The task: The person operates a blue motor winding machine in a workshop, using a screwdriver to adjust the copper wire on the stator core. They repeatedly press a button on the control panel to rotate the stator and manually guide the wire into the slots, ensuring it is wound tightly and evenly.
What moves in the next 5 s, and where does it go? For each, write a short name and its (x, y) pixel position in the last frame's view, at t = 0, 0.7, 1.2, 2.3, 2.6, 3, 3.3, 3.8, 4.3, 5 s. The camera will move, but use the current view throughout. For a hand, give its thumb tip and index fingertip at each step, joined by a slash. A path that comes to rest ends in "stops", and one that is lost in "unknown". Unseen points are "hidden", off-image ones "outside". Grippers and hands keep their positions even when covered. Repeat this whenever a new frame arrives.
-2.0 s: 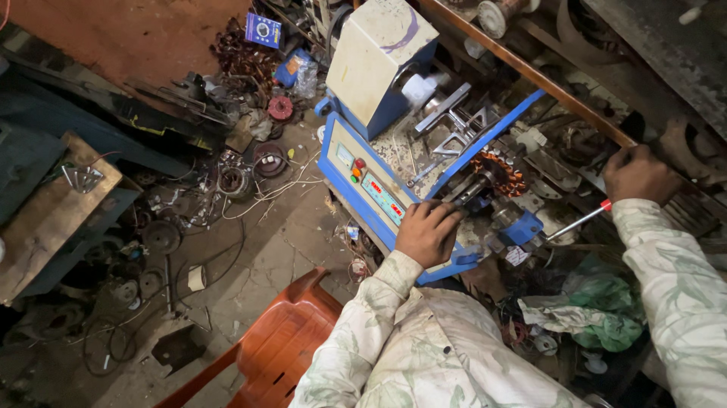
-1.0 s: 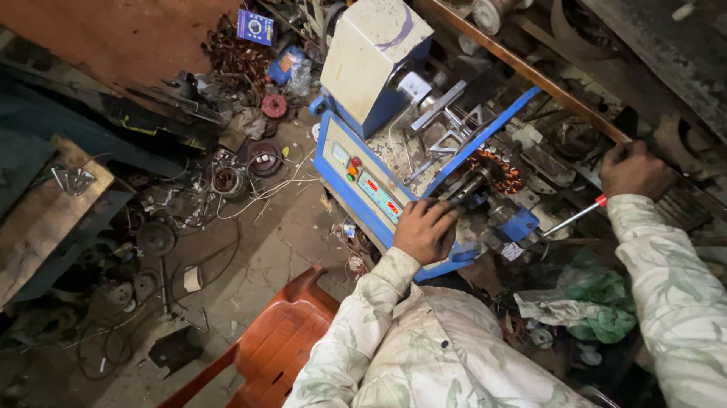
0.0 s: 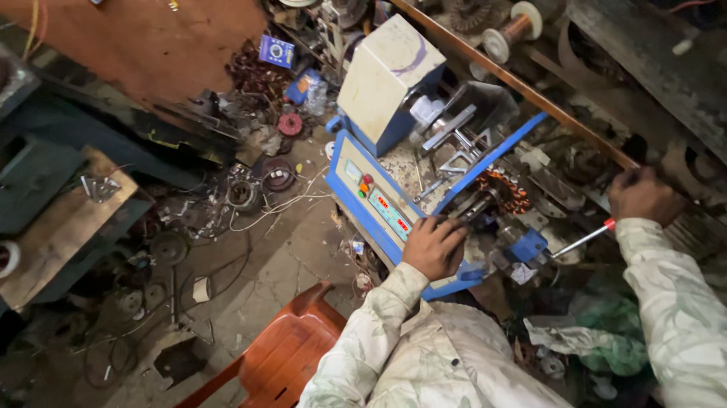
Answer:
left hand: (459, 244)/(466, 229) (459, 241)/(465, 226) (460, 240)/(467, 225) (461, 243)/(439, 222) (466, 247)/(438, 224) (476, 259)/(445, 222) (477, 258)/(446, 222) (470, 245)/(448, 222) (466, 241)/(449, 220) (472, 249)/(448, 223)
right hand: (634, 176)/(640, 184) (631, 178)/(638, 186) (630, 178)/(633, 180) (628, 180)/(632, 181) (633, 186)/(632, 185) (639, 186)/(640, 185) stops

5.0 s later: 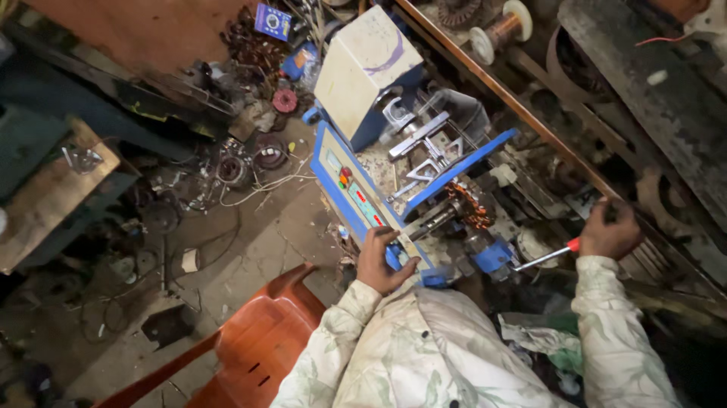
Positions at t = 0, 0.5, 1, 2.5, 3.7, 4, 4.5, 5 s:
left hand: (417, 260)/(396, 233) (411, 267)/(395, 237) (347, 199)/(355, 195) (385, 125)/(396, 125) (400, 121)/(393, 104) (378, 142)/(375, 138) (393, 132)/(388, 122) (398, 130)/(393, 113)
right hand: (605, 204)/(607, 204) (607, 200)/(607, 203) (600, 196)/(605, 199) (494, 207)/(499, 201) (486, 171)/(462, 164) (481, 164)/(460, 158) (488, 171)/(478, 162) (477, 169)/(466, 167)

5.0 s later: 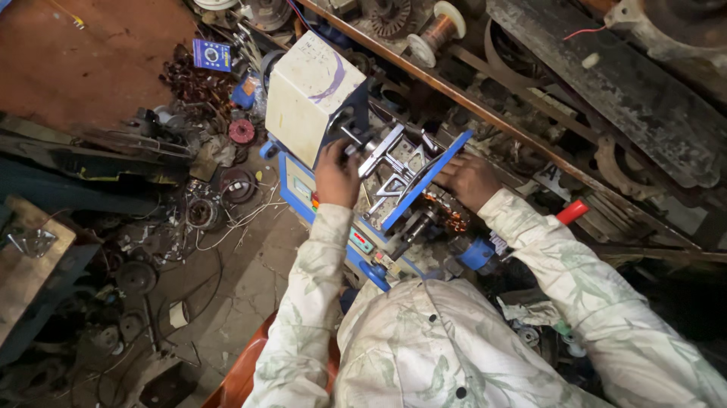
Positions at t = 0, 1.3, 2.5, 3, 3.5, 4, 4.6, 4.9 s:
metal lever with red handle: (565, 216) (565, 216) (512, 281) (525, 279) (536, 268) (540, 259) (557, 248) (557, 248)
left hand: (356, 154)/(347, 139) (444, 182)/(444, 165) (448, 195)/(438, 162) (445, 195)/(435, 164) (440, 191)/(441, 166) (436, 169)/(441, 158) (421, 180)/(423, 170) (425, 174)/(436, 160)
right hand: (442, 175)/(431, 175) (465, 175)/(455, 163) (541, 267)/(536, 269) (558, 239)/(550, 243) (570, 220)/(561, 228) (514, 227)/(524, 225) (461, 202)/(452, 214) (462, 197)/(450, 200)

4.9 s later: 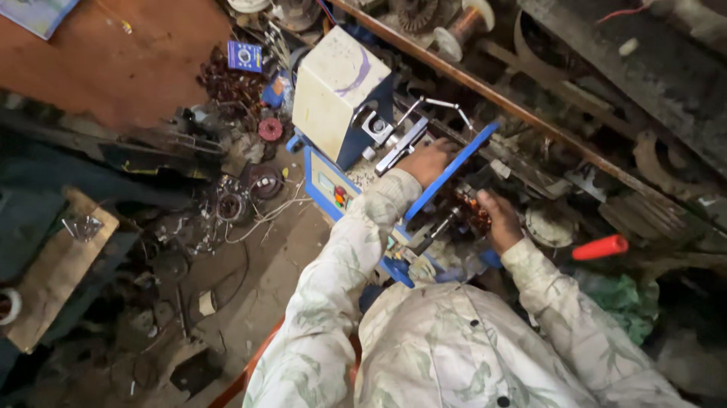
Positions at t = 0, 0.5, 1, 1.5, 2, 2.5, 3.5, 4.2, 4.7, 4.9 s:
metal lever with red handle: (583, 252) (583, 252) (583, 252) (571, 242) (574, 243) (566, 234) (560, 242) stops
chrome winding spindle with wire guide arm: (378, 127) (378, 127) (378, 127) (378, 127) (406, 113) (380, 127) stops
left hand: (449, 171)/(460, 157) (454, 167)/(465, 157) (456, 167)/(468, 156) (456, 170)/(463, 158) (438, 99)/(424, 77) (343, 225)/(341, 216) (384, 251)/(373, 231) (361, 231)/(343, 208) (372, 252)/(368, 223) (387, 281)/(383, 248)
right hand: (487, 196)/(474, 199) (479, 193)/(472, 200) (496, 199)/(495, 195) (580, 181)/(591, 199) (591, 184)/(599, 193) (589, 181)/(596, 180) (582, 191)/(595, 202) (588, 193)/(599, 203) (583, 193)/(594, 203) (581, 190)/(592, 203)

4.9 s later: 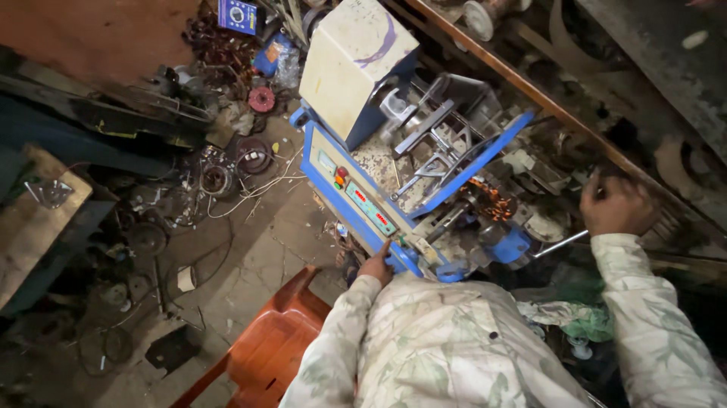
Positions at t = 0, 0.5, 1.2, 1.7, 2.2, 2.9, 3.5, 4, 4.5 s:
left hand: (389, 266)/(387, 232) (428, 246)/(413, 207) (431, 243)/(414, 208) (426, 246)/(407, 207) (428, 249)/(409, 209) (431, 244)/(413, 206) (426, 238)/(413, 205) stops
right hand: (599, 184)/(608, 198) (594, 178)/(605, 195) (603, 164)/(609, 170) (607, 164)/(613, 165) (614, 167)/(631, 165) (619, 158)/(632, 164) (614, 157)/(632, 167) (608, 156)/(622, 164) (614, 160)/(623, 171)

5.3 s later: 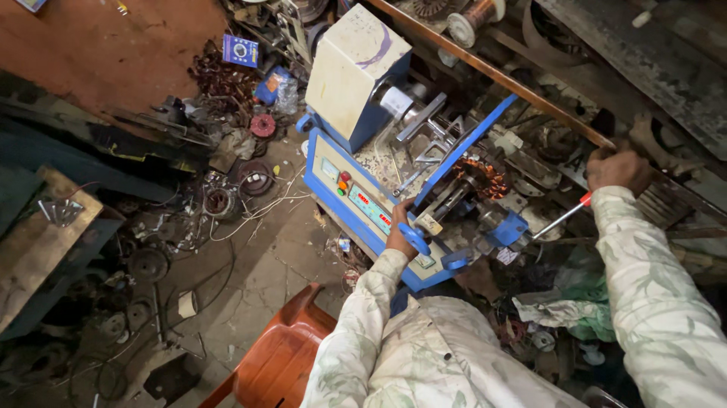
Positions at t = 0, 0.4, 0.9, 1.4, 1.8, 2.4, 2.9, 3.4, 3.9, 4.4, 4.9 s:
left hand: (425, 232)/(412, 200) (429, 236)/(413, 200) (429, 234)/(414, 199) (431, 236)/(414, 200) (431, 237)/(415, 200) (431, 236)/(413, 200) (434, 235)/(414, 201) (433, 234)/(414, 201) (430, 233)/(413, 202) (435, 261)/(398, 225) (438, 257)/(412, 215)
right hand: (602, 151)/(614, 158) (606, 150)/(616, 154) (605, 150)/(616, 151) (611, 155)/(624, 140) (608, 152)/(621, 143) (607, 152)/(617, 146) (614, 154)/(619, 150) stops

